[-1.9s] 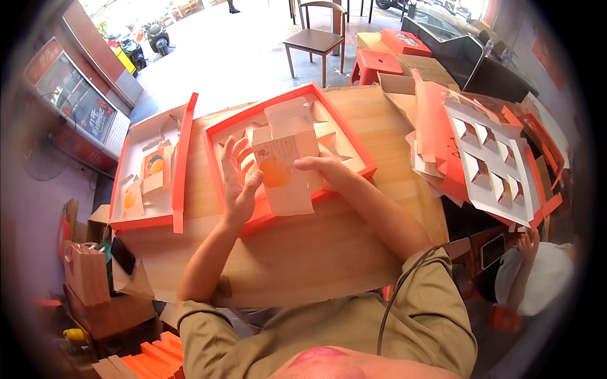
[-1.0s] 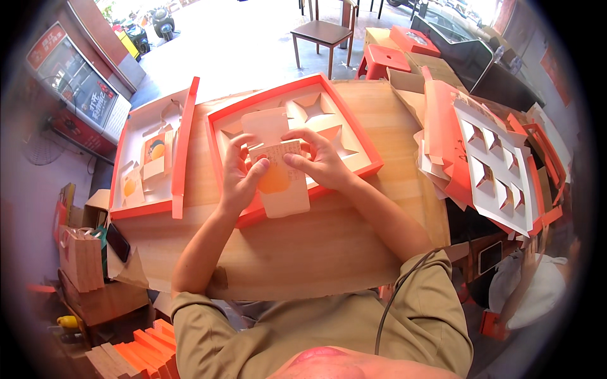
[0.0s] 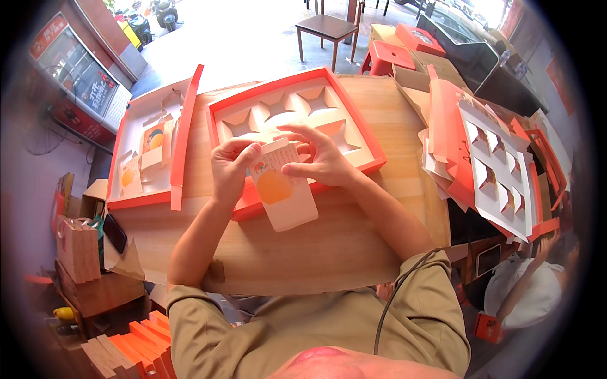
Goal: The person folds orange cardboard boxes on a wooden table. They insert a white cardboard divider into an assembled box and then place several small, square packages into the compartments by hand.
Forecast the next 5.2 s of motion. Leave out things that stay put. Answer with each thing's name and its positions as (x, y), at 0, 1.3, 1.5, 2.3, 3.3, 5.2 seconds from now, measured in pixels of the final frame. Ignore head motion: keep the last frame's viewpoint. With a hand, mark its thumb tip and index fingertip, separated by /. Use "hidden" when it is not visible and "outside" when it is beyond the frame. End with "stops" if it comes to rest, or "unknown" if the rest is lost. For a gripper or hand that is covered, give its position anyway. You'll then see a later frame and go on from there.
small square orange package with moon print: (277, 176) (287, 161) (295, 160) (277, 159) (279, 166) (284, 143)
left hand: (254, 146)/(258, 144) (252, 161)/(253, 126) (276, 170)/(272, 133) (259, 150)/(252, 128) (250, 147)/(256, 146) (286, 171)/(254, 118)
right hand: (283, 172)/(277, 127) (296, 132)/(288, 131) (300, 127)/(290, 134) (291, 151)/(283, 123) (285, 161)/(279, 123) (305, 126)/(298, 106)

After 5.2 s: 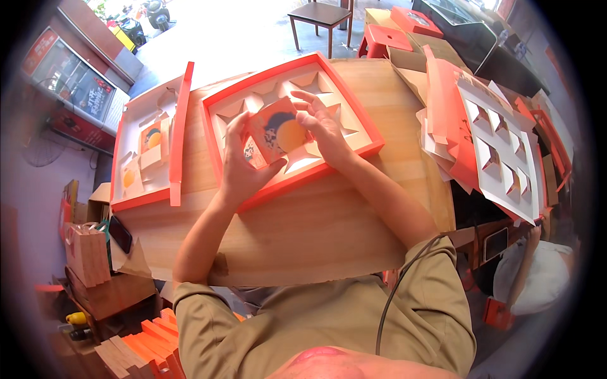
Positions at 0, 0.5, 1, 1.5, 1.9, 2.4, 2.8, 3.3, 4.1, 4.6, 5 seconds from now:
small square orange package with moon print: (279, 131) (282, 128) (257, 118) (297, 118) (321, 102) (312, 115) (295, 145) (296, 142) (346, 189) (354, 192) (345, 202)
small square orange package with moon print: (252, 153) (252, 153) (252, 153) (252, 153) (252, 153) (252, 153) (245, 156) (229, 131) (223, 129) (226, 125) (240, 137)
large orange box with white six-slot divider: (289, 126) (289, 126) (289, 126) (289, 126) (289, 126) (289, 126) (289, 126) (289, 126) (282, 118) (287, 109) (292, 105)
left hand: (283, 159)/(247, 109) (259, 149)/(240, 106) (247, 134)/(228, 109) (246, 151)/(229, 114) (244, 151)/(225, 114) (246, 158)/(247, 118) (239, 178)/(236, 137) (227, 157)/(214, 116) (222, 148)/(206, 121) (224, 148)/(214, 119) (237, 157)/(221, 127)
right hand: (298, 113)/(291, 94) (292, 118)/(296, 89) (282, 130)/(283, 103) (315, 96)/(311, 88) (340, 75)/(331, 73) (324, 88)/(320, 86) (297, 122)/(299, 109) (300, 116)/(294, 115) (331, 167)/(333, 169) (342, 154)/(321, 145) (329, 175)/(320, 168)

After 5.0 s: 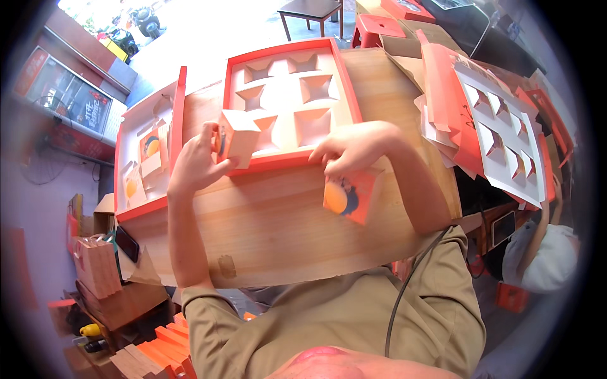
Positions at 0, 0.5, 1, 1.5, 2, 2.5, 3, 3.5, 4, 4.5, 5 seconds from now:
small square orange package with moon print: (349, 195) (328, 199) (371, 159) (326, 109) (314, 112) (312, 114) (311, 116) (310, 117) (309, 117) (306, 118) (304, 120)
small square orange package with moon print: (237, 138) (240, 129) (231, 127) (221, 137) (238, 177) stops
large orange box with white six-slot divider: (287, 101) (297, 99) (286, 104) (290, 144) stops
left hand: (237, 158)/(218, 129) (244, 158)/(219, 120) (230, 150)/(210, 114) (222, 166)/(210, 123) (225, 200)/(232, 155) (232, 199)/(239, 154) (230, 199)/(244, 151) (235, 195)/(244, 151) (235, 194)/(241, 153) (250, 196)/(250, 148) (246, 196)/(252, 150)
right hand: (331, 170)/(322, 162) (312, 174)/(297, 149) (355, 132)/(342, 115) (343, 81)/(329, 80) (327, 87)/(316, 86) (324, 90)/(313, 88) (323, 93)/(312, 89) (322, 94)/(311, 91) (321, 93)/(310, 89) (319, 94)/(308, 89) (315, 94)/(306, 90)

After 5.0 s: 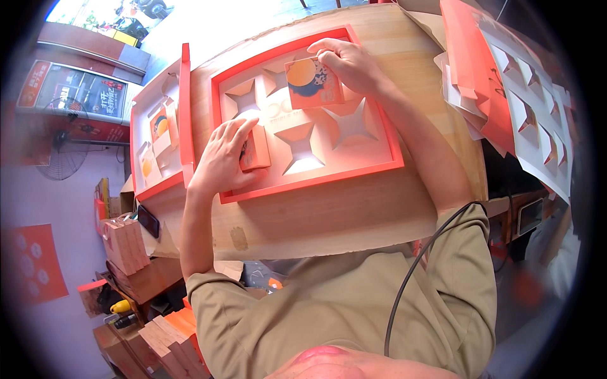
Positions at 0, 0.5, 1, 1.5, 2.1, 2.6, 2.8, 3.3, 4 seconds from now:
small square orange package with moon print: (314, 83) (308, 93) (304, 125) (303, 147) stops
left hand: (257, 166)/(258, 118) (271, 165)/(258, 112) (295, 149)/(302, 87) (294, 170)/(316, 122) (303, 168)/(316, 129) (299, 168)/(315, 133) (304, 169)/(314, 134) (315, 167)/(317, 129) (318, 166)/(317, 132)
right hand: (323, 55)/(314, 51) (315, 67)/(304, 57) (305, 88)/(300, 84) (301, 91)/(302, 86) (297, 94)/(299, 88) (297, 100)/(297, 90) (298, 100)/(298, 89) (304, 100)/(301, 90) (305, 99)/(303, 89)

